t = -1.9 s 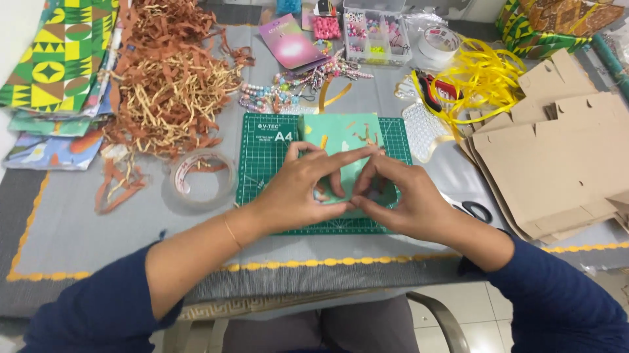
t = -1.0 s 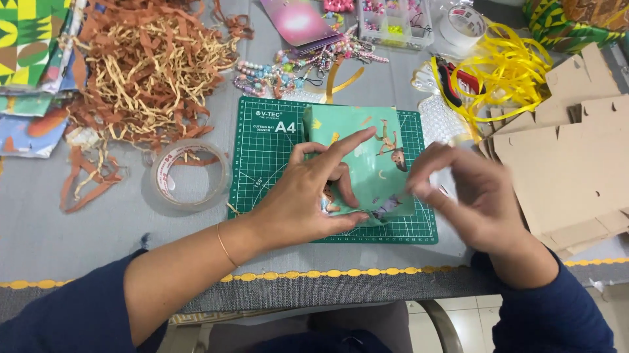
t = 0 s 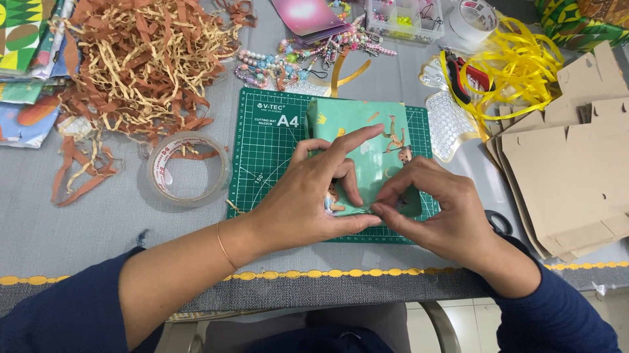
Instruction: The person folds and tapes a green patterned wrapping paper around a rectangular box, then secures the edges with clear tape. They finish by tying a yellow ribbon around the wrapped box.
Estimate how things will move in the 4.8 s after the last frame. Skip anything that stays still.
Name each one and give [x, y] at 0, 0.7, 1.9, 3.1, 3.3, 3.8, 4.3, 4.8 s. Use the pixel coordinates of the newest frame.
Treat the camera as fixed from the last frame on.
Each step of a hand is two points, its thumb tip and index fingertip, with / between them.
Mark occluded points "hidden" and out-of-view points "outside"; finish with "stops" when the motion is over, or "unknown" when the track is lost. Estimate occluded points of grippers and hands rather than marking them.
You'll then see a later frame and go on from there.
yellow ribbon strip: hidden hidden hidden [528, 46] outside outside [558, 107] outside
left hand: [376, 224]/[382, 132] [370, 217]/[369, 134] [327, 146]/[296, 104] [297, 115]/[294, 124] [297, 117]/[303, 125] outside [402, 91]/[390, 62] [315, 92]/[315, 68]
right hand: [373, 207]/[388, 206] [368, 192]/[384, 171] [441, 130]/[409, 108] [561, 33]/[544, 28] outside outside outside/[611, 19] outside

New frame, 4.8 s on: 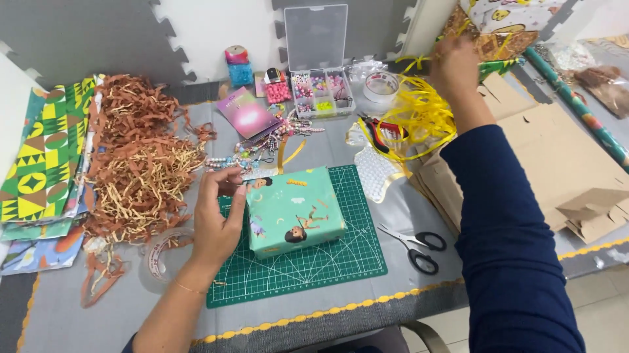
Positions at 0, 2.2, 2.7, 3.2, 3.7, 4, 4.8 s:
yellow ribbon strip: hidden hidden hidden [245, 246] [272, 207] [309, 219] [315, 218]
yellow ribbon strip: [418, 65] [453, 78] hidden hidden hidden [437, 145] [437, 145]
right hand: [435, 54]/[434, 55] [465, 86]/[495, 55] unknown

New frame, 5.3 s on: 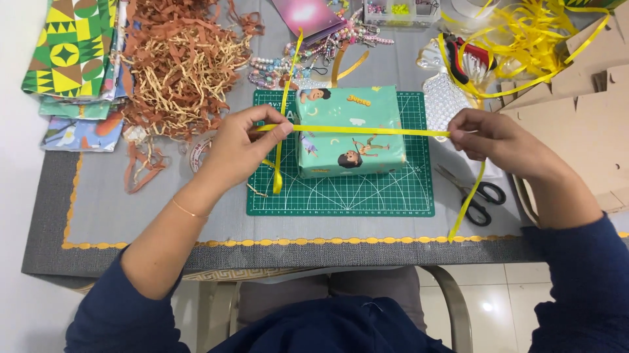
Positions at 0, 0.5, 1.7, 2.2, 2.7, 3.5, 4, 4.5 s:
box wrapped in green patterned paper: [350, 130] [350, 130] [350, 130] [364, 94] outside [363, 52] [370, 55] [364, 60]
yellow ribbon strip: [364, 130] [335, 125] [350, 125] [364, 77] [286, 34] [354, 116] [348, 99] [348, 108]
left hand: [292, 127]/[290, 132] [298, 123]/[301, 125] [289, 140]/[292, 140] [299, 104]/[304, 107] outside [329, 88]/[334, 86] [347, 96]/[342, 101] [345, 102]/[343, 102]
right hand: [455, 135]/[452, 138] [356, 128]/[353, 120] [400, 136]/[395, 138] [418, 104]/[402, 99] outside [391, 86]/[385, 85] [373, 89]/[370, 93] [357, 104]/[355, 101]

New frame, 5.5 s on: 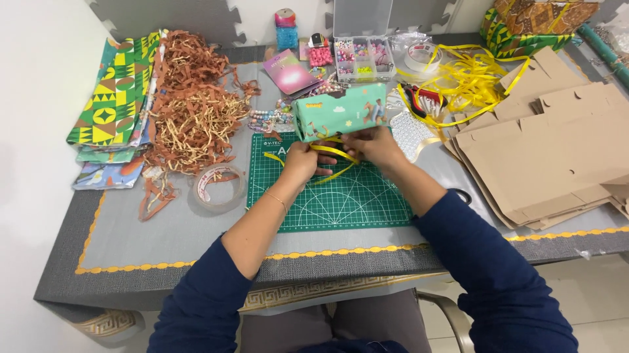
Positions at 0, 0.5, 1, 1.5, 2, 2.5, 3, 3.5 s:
box wrapped in green patterned paper: [341, 112] [333, 116] [322, 104] [308, 91] [333, 155] [338, 169] stops
yellow ribbon strip: [334, 151] [330, 160] [329, 156] [320, 148] [335, 154] [339, 164] [347, 169] [350, 169]
left hand: [317, 144]/[329, 144] [319, 143]/[330, 142] [320, 140]/[333, 145] [314, 134]/[324, 140] [282, 112]/[293, 126] [317, 153]/[315, 163] [331, 166]/[329, 150] [339, 153]/[337, 146]
right hand: [342, 141]/[344, 138] [337, 146]/[346, 96] [316, 131]/[337, 82] [331, 119]/[342, 69] [363, 177]/[361, 135] [383, 157]/[372, 151] [329, 149]/[321, 155] [330, 139]/[315, 146]

